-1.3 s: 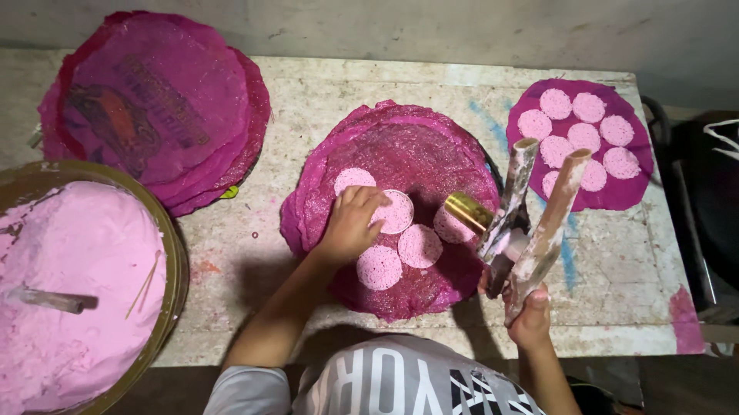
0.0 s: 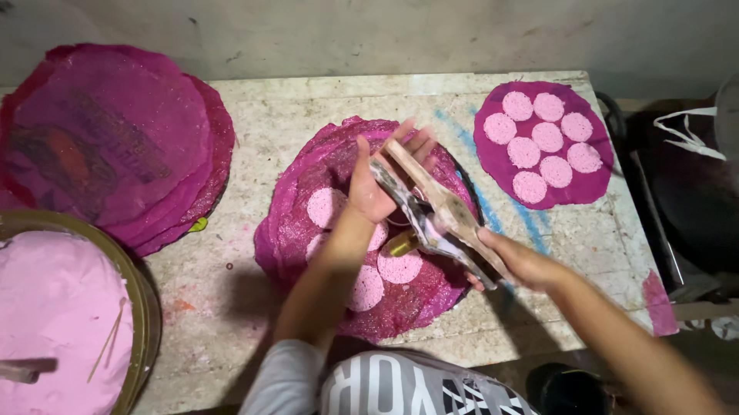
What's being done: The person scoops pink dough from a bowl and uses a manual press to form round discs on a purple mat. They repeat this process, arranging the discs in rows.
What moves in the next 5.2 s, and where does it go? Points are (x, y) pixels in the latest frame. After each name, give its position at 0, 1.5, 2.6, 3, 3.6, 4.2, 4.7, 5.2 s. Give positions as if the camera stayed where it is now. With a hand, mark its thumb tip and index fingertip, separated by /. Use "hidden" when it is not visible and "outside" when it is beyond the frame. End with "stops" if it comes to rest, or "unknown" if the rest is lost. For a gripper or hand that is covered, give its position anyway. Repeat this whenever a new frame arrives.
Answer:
manual dough press with brass nozzle: (436, 219) (415, 180) (448, 169) (499, 204) (529, 226) (519, 224) outside outside
white ring mold: (400, 212) (400, 212) (400, 212) (401, 206) (400, 198) (374, 178) (349, 170) (349, 170)
left hand: (358, 139)/(407, 137) (331, 124)/(353, 140) (369, 219)/(375, 185) (374, 219)/(386, 191) (403, 220)/(383, 157) (389, 230)/(381, 175) outside/(441, 392) (280, 409)/(296, 379)
right hand: (489, 227)/(467, 257) (446, 181)/(461, 206) (479, 190)/(465, 208) (525, 242)/(485, 243) (551, 267)/(508, 260) (530, 279)/(499, 269) outside/(512, 401) outside

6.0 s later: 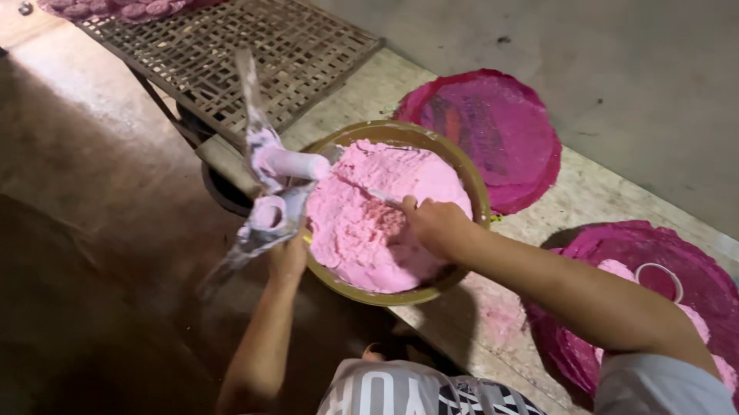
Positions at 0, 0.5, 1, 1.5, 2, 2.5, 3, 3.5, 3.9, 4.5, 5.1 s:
manual dough press with brass nozzle: (271, 194) (285, 190) (295, 190) (295, 181) (357, 189) (354, 192) (329, 173) (333, 167) (339, 170) (353, 203) (352, 207)
dough-covered knife: (387, 198) (422, 166) (423, 200) (425, 218) (405, 188) (389, 190) (380, 175) (395, 205) (401, 207) (462, 207) (467, 219)
left hand: (303, 219)/(302, 217) (309, 218)/(306, 215) (311, 214)/(294, 189) (316, 195)/(299, 166) (372, 203)/(358, 158) (364, 213)/(354, 171) (337, 174)/(321, 147) (344, 174)/(331, 142) (337, 174)/(317, 133) (359, 219)/(359, 196) (356, 228)/(354, 174)
right hand: (416, 225)/(417, 204) (442, 173)/(441, 176) (452, 219)/(419, 196) (467, 231)/(447, 225) (436, 199)/(417, 194) (438, 217)/(418, 195) (419, 218)/(400, 179) (414, 225)/(405, 200) (420, 228)/(403, 200) (412, 225)/(385, 201) (409, 229)/(386, 200)

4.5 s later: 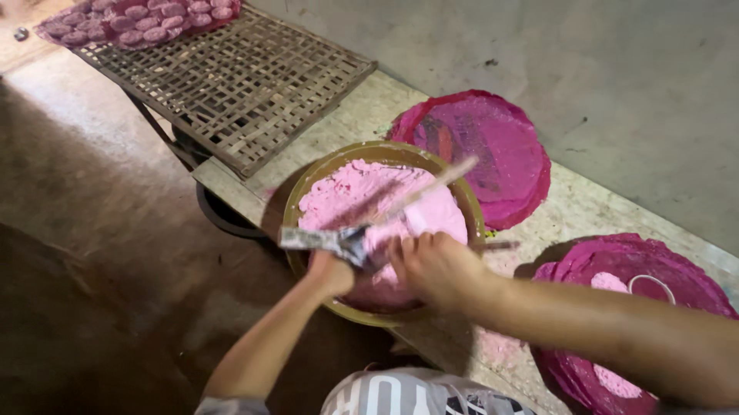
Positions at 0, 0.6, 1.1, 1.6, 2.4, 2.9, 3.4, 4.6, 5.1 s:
manual dough press with brass nozzle: (364, 236) (365, 243) (366, 237) (365, 237) (336, 210) (294, 181) (514, 329) outside outside
dough-covered knife: (483, 246) (491, 261) (491, 275) (499, 266) (417, 238) (415, 255) (404, 280) stops
large round purple mesh mat: (641, 329) (641, 329) (641, 329) (641, 329) (641, 329) (641, 329) (641, 329) (658, 358) (646, 359)
left hand: (371, 253)/(370, 228) (370, 264)/(367, 209) (356, 254)/(360, 199) (376, 252)/(372, 209) (355, 220)/(338, 185) (321, 197)/(305, 177) (462, 357)/(480, 339) (632, 278)/(625, 274) (557, 329)/(553, 308)
right hand: (430, 263)/(401, 238) (429, 270)/(404, 239) (426, 271)/(399, 237) (433, 267)/(405, 233) (438, 268)/(422, 252) (425, 276)/(414, 244) (631, 302)/(542, 227) outside outside

